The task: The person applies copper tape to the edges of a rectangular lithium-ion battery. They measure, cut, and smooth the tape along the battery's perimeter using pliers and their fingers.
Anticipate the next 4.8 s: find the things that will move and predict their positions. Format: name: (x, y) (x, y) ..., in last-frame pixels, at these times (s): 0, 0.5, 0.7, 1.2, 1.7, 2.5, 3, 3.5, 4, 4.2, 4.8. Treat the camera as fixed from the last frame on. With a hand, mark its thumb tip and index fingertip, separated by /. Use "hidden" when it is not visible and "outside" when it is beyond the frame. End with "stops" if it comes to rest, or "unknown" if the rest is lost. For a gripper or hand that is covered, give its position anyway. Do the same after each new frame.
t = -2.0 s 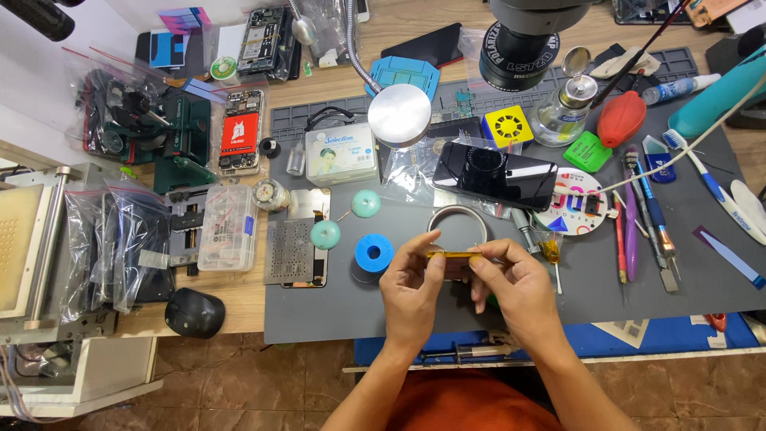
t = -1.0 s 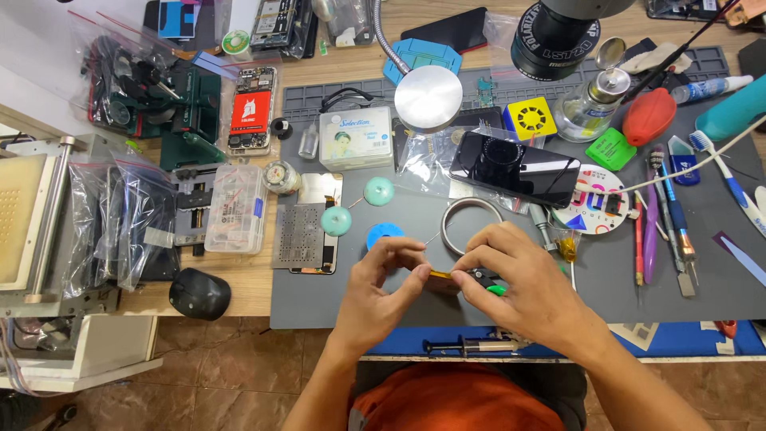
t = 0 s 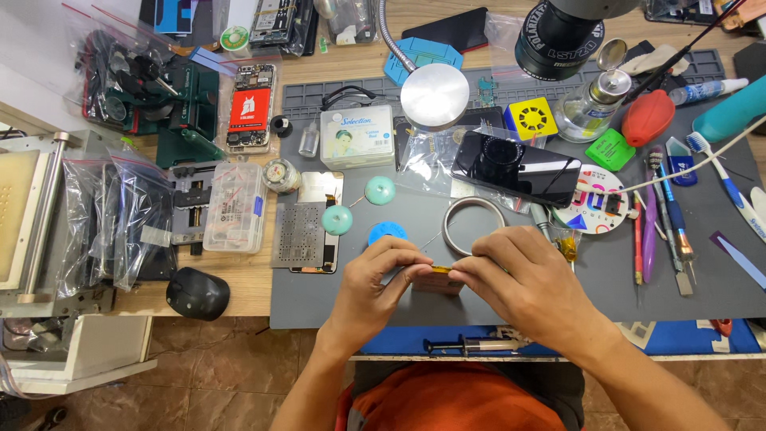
flat lithium-ion battery with yellow edges: (438, 279) (435, 279) (435, 281) (436, 283) (443, 280) (441, 282) (436, 281) (436, 284) (448, 281) (450, 280) (456, 282)
left hand: (423, 266)/(429, 263) (421, 259)/(424, 264) (422, 259)/(423, 263) (425, 268)/(427, 265) (429, 268)/(431, 265) (431, 272)/(433, 266) (411, 262)/(421, 257) (417, 267)/(420, 271) (414, 268)/(419, 267) (419, 277)/(419, 279) (426, 268)/(431, 270)
right hand: (455, 272)/(467, 265) (457, 270)/(452, 258) (454, 266)/(454, 266) (449, 270)/(446, 264) (442, 283)/(441, 256) (451, 272)/(452, 266) (454, 266)/(452, 262) (450, 265)/(448, 262) (455, 271)/(449, 265) stops

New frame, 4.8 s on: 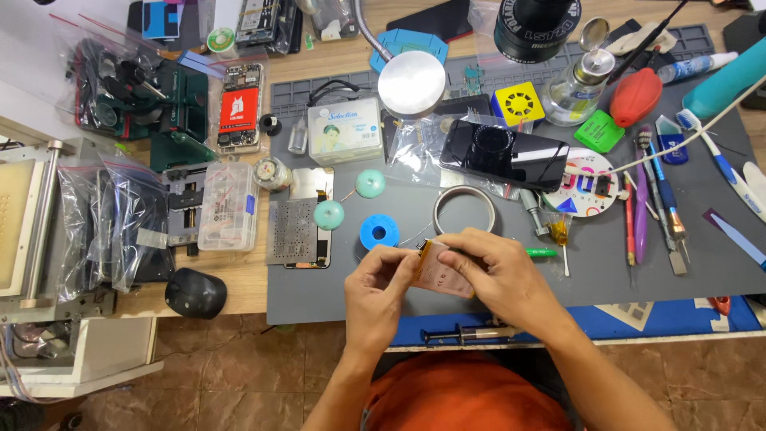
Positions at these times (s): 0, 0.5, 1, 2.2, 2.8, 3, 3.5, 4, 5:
flat lithium-ion battery with yellow edges: (444, 269) (388, 261) (393, 246) (442, 272) (425, 260) (432, 261) (443, 259) (410, 254) (400, 240)
roll of copper-colored tape: (463, 213) (463, 214) (478, 223) (485, 224) (484, 227) (489, 220) (484, 227) (483, 227) (489, 273)
left hand: (414, 257)/(419, 260) (399, 270)/(387, 276) (376, 238)/(380, 219) (461, 254)/(458, 230) (446, 247)/(446, 221) (454, 250)/(452, 224) (455, 243)/(456, 222) (453, 256)/(438, 223) (435, 249)/(436, 225)
right hand: (443, 254)/(433, 250) (449, 249)/(454, 234) (511, 238)/(491, 215) (474, 267)/(469, 228) (465, 266)/(461, 233) (470, 260)/(463, 225) (467, 266)/(458, 239) (476, 266)/(472, 232) (495, 264)/(481, 248)

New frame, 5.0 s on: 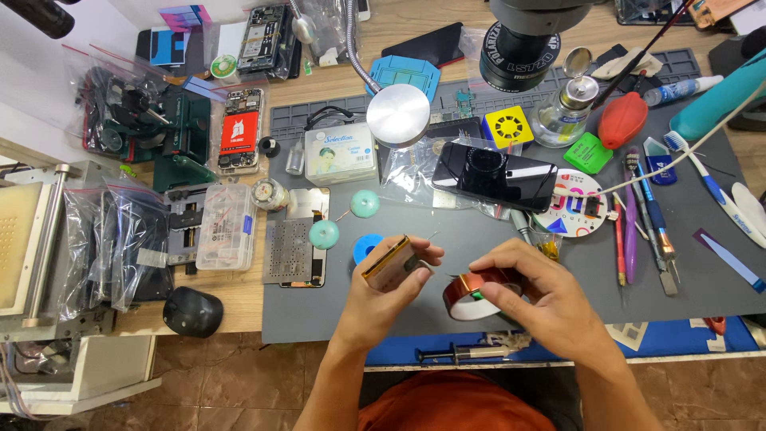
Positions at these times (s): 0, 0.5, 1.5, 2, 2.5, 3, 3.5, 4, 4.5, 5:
flat lithium-ion battery with yellow edges: (390, 263) (413, 283) (442, 290) (416, 247) (383, 253) stops
roll of copper-colored tape: (481, 295) (453, 263) (514, 230) (511, 239) (450, 284) (437, 287) (414, 286) (413, 267) (419, 272) (422, 273)
green-handled cutting pliers: (483, 293) (483, 293) (483, 293) (483, 293) (483, 293) (483, 293) (489, 292) (483, 275) (471, 278) (473, 279)
blue solder wire spool: (366, 249) (366, 249) (366, 249) (350, 241) (342, 240) stops
left hand: (426, 271)/(428, 247) (449, 292)/(448, 262) (471, 323)/(441, 246) (452, 263)/(408, 223) (472, 289)/(466, 243) (463, 273)/(459, 272) (427, 245)/(432, 255) (433, 256)/(430, 265) (435, 266)/(434, 269) (439, 268)/(436, 271)
right hand: (486, 286)/(473, 270) (462, 281)/(467, 252) (557, 209)/(556, 208) (553, 218)/(551, 218) (472, 264)/(475, 261) (470, 262)/(466, 268) (493, 312)/(495, 263) (493, 285)/(480, 251) (471, 284)/(473, 247) (471, 285)/(475, 252)

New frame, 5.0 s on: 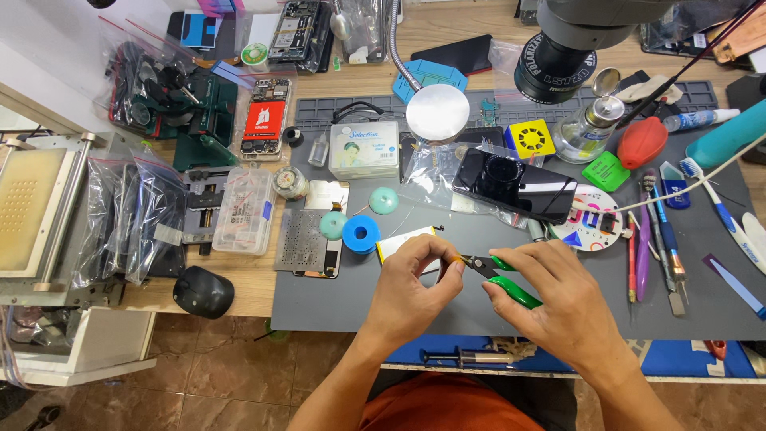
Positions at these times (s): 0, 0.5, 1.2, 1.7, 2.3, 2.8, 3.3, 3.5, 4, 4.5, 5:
flat lithium-ion battery with yellow edges: (400, 249) (400, 249) (400, 249) (400, 249) (400, 249) (420, 252) (423, 254) (416, 273) (445, 302) (455, 294) (454, 308)
roll of copper-colored tape: (442, 271) (444, 274) (436, 284) (429, 296) (459, 286) (497, 284) (525, 279) (525, 301) (510, 310) (511, 316) (510, 318)
green-handled cutting pliers: (503, 277) (503, 278) (553, 243) (502, 263) (502, 269) stops
left hand: (459, 267)/(456, 270) (461, 269)/(458, 274) (457, 274)/(455, 281) (445, 254)/(449, 263) (453, 274)/(462, 269) (430, 253)/(418, 220) (439, 274)/(430, 232) (386, 268)/(427, 241) (420, 282)/(486, 271) (476, 319)/(451, 256) (460, 294)/(469, 284)
right hand: (488, 287)/(495, 255) (488, 287)/(497, 257) (532, 247)/(550, 231) (483, 268)/(491, 238) (463, 287)/(465, 253) (512, 279)/(507, 272) (545, 289)/(544, 283) (549, 295)/(544, 290) (532, 289)/(525, 289) (516, 297)/(510, 289) (489, 306)/(485, 303)

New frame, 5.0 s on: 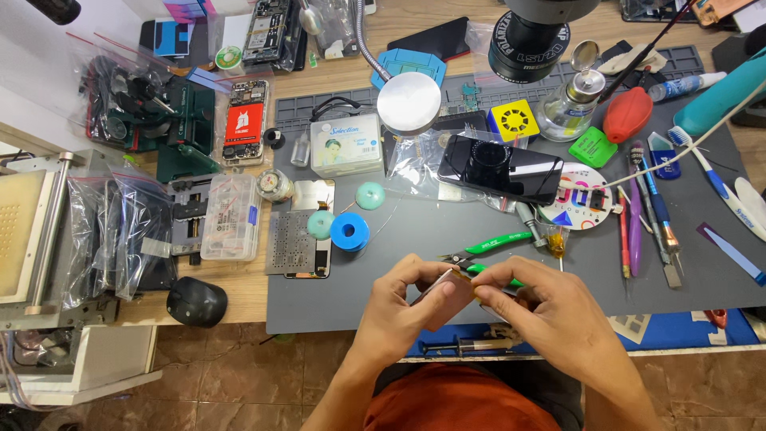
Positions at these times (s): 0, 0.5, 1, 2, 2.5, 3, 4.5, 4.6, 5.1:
flat lithium-ion battery with yellow edges: (444, 298) (439, 286) (438, 287) (439, 278) (436, 283) (439, 290) (436, 281) (434, 288) (423, 297)
roll of copper-colored tape: (500, 304) (511, 289) (506, 288) (497, 291) (499, 289) (506, 288) (487, 302) (487, 309) (480, 326)
left hand: (449, 284)/(458, 272) (455, 285)/(458, 268) (455, 283)/(460, 266) (440, 263)/(445, 260) (426, 258)/(433, 262) (423, 259)/(432, 261) (418, 269)/(425, 273) (417, 279)/(421, 282) (411, 305)/(413, 307)
right hand: (479, 294)/(475, 290) (470, 275)/(469, 270) (466, 274)/(465, 271) (461, 285)/(450, 253) (477, 295)/(481, 249) (479, 281)/(479, 258) (465, 300)/(461, 294) (463, 304)/(459, 306) (457, 319)/(458, 329)

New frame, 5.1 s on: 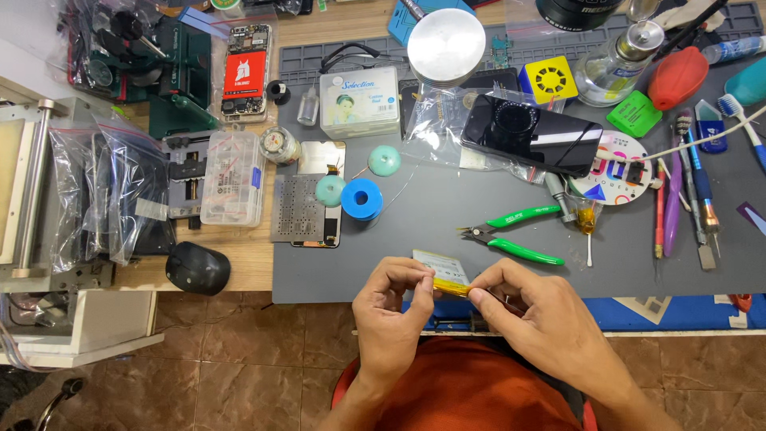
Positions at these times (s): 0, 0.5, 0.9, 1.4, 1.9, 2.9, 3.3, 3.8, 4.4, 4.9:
flat lithium-ion battery with yellow edges: (440, 271) (437, 279) (436, 273) (434, 268) (437, 269) (460, 259) (464, 264) (464, 270) (467, 262) (424, 228)
roll of copper-colored tape: (500, 303) (484, 323) (477, 323) (470, 318) (479, 326) (458, 316) (455, 311) (455, 312) (459, 315) (491, 268)
left hand: (429, 279)/(431, 281) (419, 300)/(417, 301) (412, 300)/(414, 294) (413, 297)/(411, 291) (410, 312)/(404, 313) (427, 288)/(396, 250) (414, 278)/(405, 284) (412, 279)/(401, 289) (434, 292)/(424, 242) (436, 260)/(438, 228)
right hand: (476, 295)/(476, 305) (461, 319)/(469, 324) (453, 320)/(462, 324) (449, 312)/(460, 316) (451, 319)/(464, 321) (455, 304)/(448, 299) (449, 302)/(447, 295) (448, 304)/(452, 311) (460, 307)/(450, 299) (479, 275)/(466, 238)

